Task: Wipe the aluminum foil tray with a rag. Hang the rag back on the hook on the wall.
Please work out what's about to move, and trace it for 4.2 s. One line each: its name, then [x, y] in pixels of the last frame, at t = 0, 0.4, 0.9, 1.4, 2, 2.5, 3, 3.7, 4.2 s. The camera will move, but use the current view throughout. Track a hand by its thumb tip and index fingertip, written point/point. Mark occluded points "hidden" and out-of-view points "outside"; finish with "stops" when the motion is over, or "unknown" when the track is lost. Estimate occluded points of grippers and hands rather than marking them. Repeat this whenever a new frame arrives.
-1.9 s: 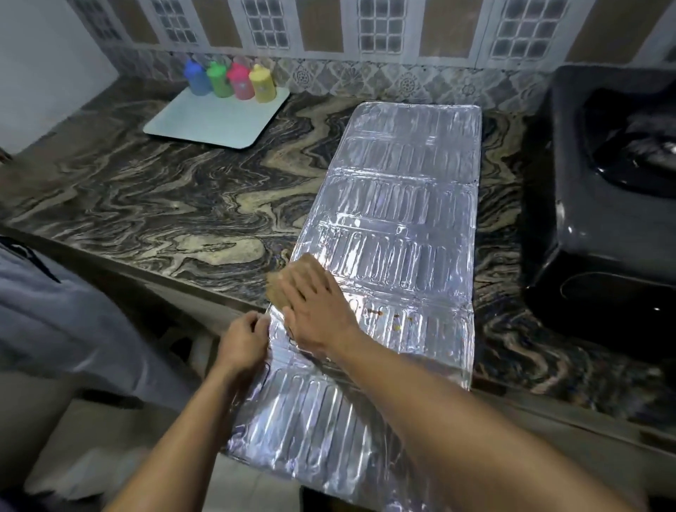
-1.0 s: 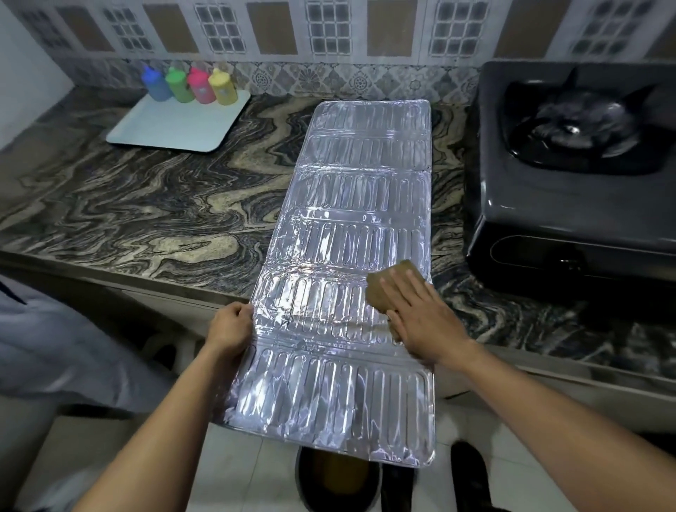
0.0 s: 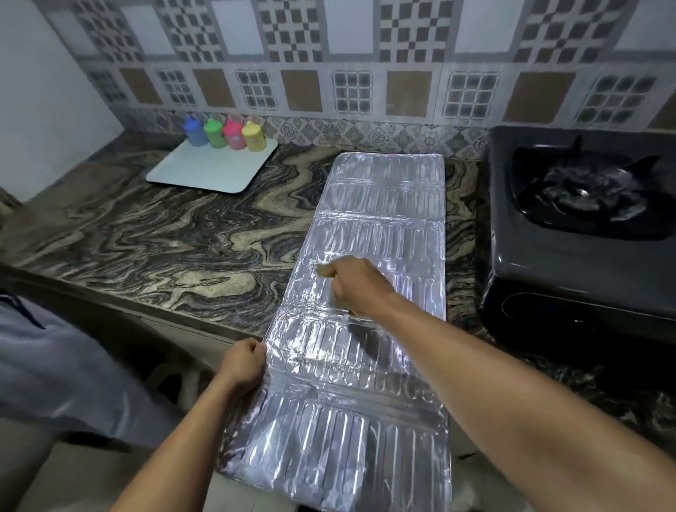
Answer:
silver aluminum foil tray: [370, 290] [366, 287] [354, 286] [353, 282] [352, 283] [350, 282] [336, 178] stops
tan cloth rag: [328, 271] [331, 308] [437, 346] [470, 351] [450, 351] [466, 338] [499, 201] outside outside
left hand: [261, 342]/[261, 359] [256, 342]/[258, 357] [262, 343]/[262, 358] [262, 342]/[264, 363] [261, 343]/[261, 362] [264, 340]/[256, 355] [414, 182]/[417, 184] outside outside
right hand: [339, 281]/[324, 273] [351, 330]/[331, 324] [462, 390]/[434, 345] [489, 369]/[466, 356] [459, 363]/[436, 350] [463, 325]/[441, 326] [466, 167]/[474, 190] outside outside

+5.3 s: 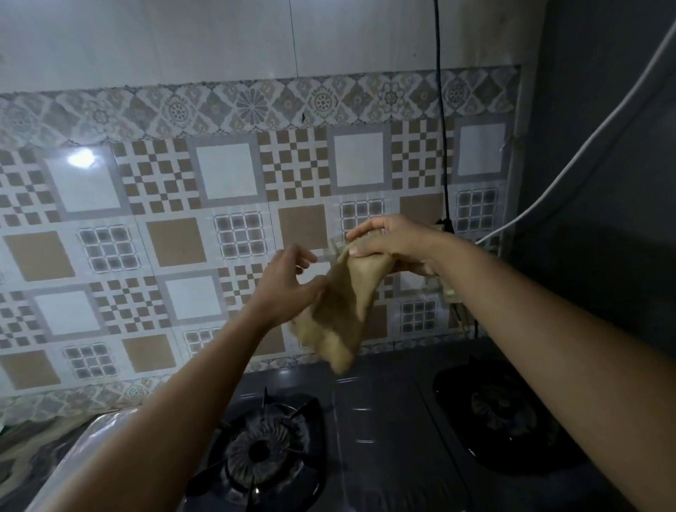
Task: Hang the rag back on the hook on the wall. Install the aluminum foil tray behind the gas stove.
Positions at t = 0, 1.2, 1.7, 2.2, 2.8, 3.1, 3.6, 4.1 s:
silver aluminum foil tray: [90, 449] [90, 449] [90, 449] [90, 449] [90, 449] [90, 449] [90, 449] outside
tan cloth rag: [342, 304] [348, 316] [352, 282] [351, 301] [352, 274] stops
left hand: [329, 272]/[318, 263] [337, 282]/[333, 278] [340, 259]/[342, 253] [341, 277]/[347, 268] [292, 310]/[297, 311] [160, 461]/[168, 456] outside outside
right hand: [351, 254]/[347, 242] [359, 282]/[358, 278] [365, 256]/[357, 252] [363, 278]/[354, 269] [327, 306]/[336, 312] [223, 432]/[215, 431] outside outside

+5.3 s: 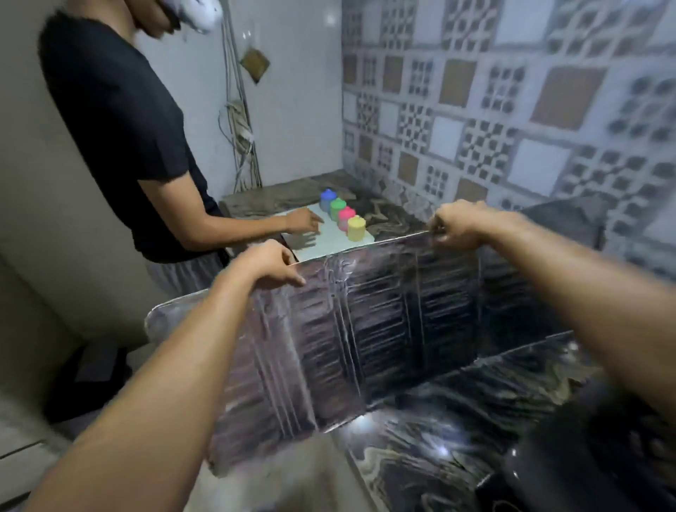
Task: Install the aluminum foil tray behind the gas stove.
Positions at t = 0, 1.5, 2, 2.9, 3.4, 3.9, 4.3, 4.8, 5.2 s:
silver aluminum foil tray: [380, 322] outside outside outside outside outside outside outside outside
left hand: [306, 284]/[287, 280] outside outside outside outside outside stops
right hand: [433, 242]/[430, 243] outside outside outside outside outside outside outside outside

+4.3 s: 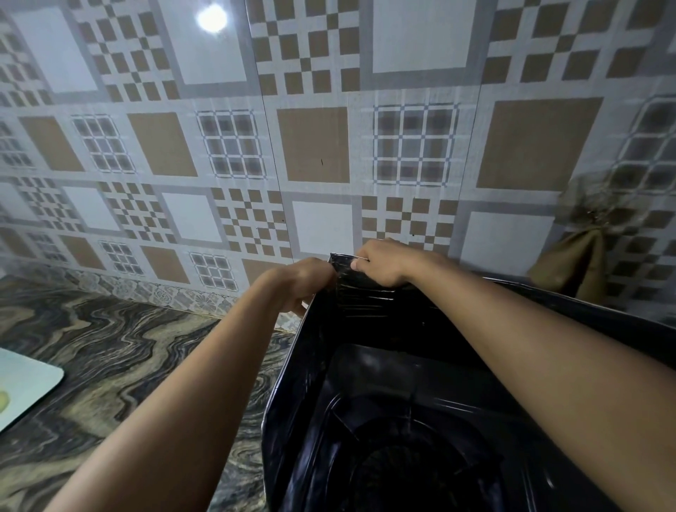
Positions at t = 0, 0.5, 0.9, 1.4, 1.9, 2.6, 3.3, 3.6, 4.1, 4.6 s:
silver aluminum foil tray: [423, 321] [422, 321] [420, 322] [442, 319] [457, 322] [486, 330] stops
left hand: [330, 285]/[339, 296] [329, 286]/[340, 299] [332, 285]/[341, 298] [337, 253]/[313, 227] [514, 277]/[510, 246] [511, 279]/[528, 277] [512, 280]/[524, 276] [520, 281]/[528, 277] [509, 277]/[517, 276] [514, 277]/[514, 274]
right hand: [354, 260]/[368, 272] [351, 263]/[368, 275] [350, 262]/[366, 275] [403, 238]/[388, 220] [595, 306]/[569, 285] outside outside outside outside/[674, 319] outside

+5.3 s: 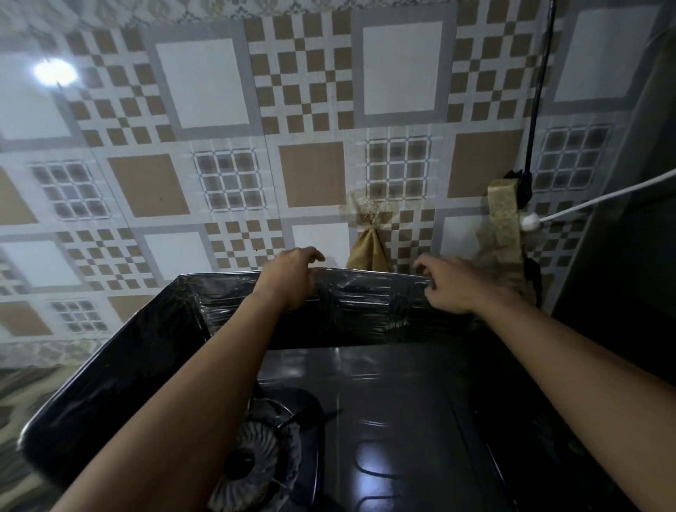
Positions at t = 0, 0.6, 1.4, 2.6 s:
silver aluminum foil tray: [296, 314] [325, 299] [316, 301] [308, 305]
left hand: [310, 270]/[319, 256] [203, 303]/[197, 294] [200, 303]/[198, 293] [198, 318]/[191, 300]
right hand: [425, 290]/[412, 267] [344, 255]/[347, 265] [333, 262]/[339, 267] [328, 292]/[320, 256]

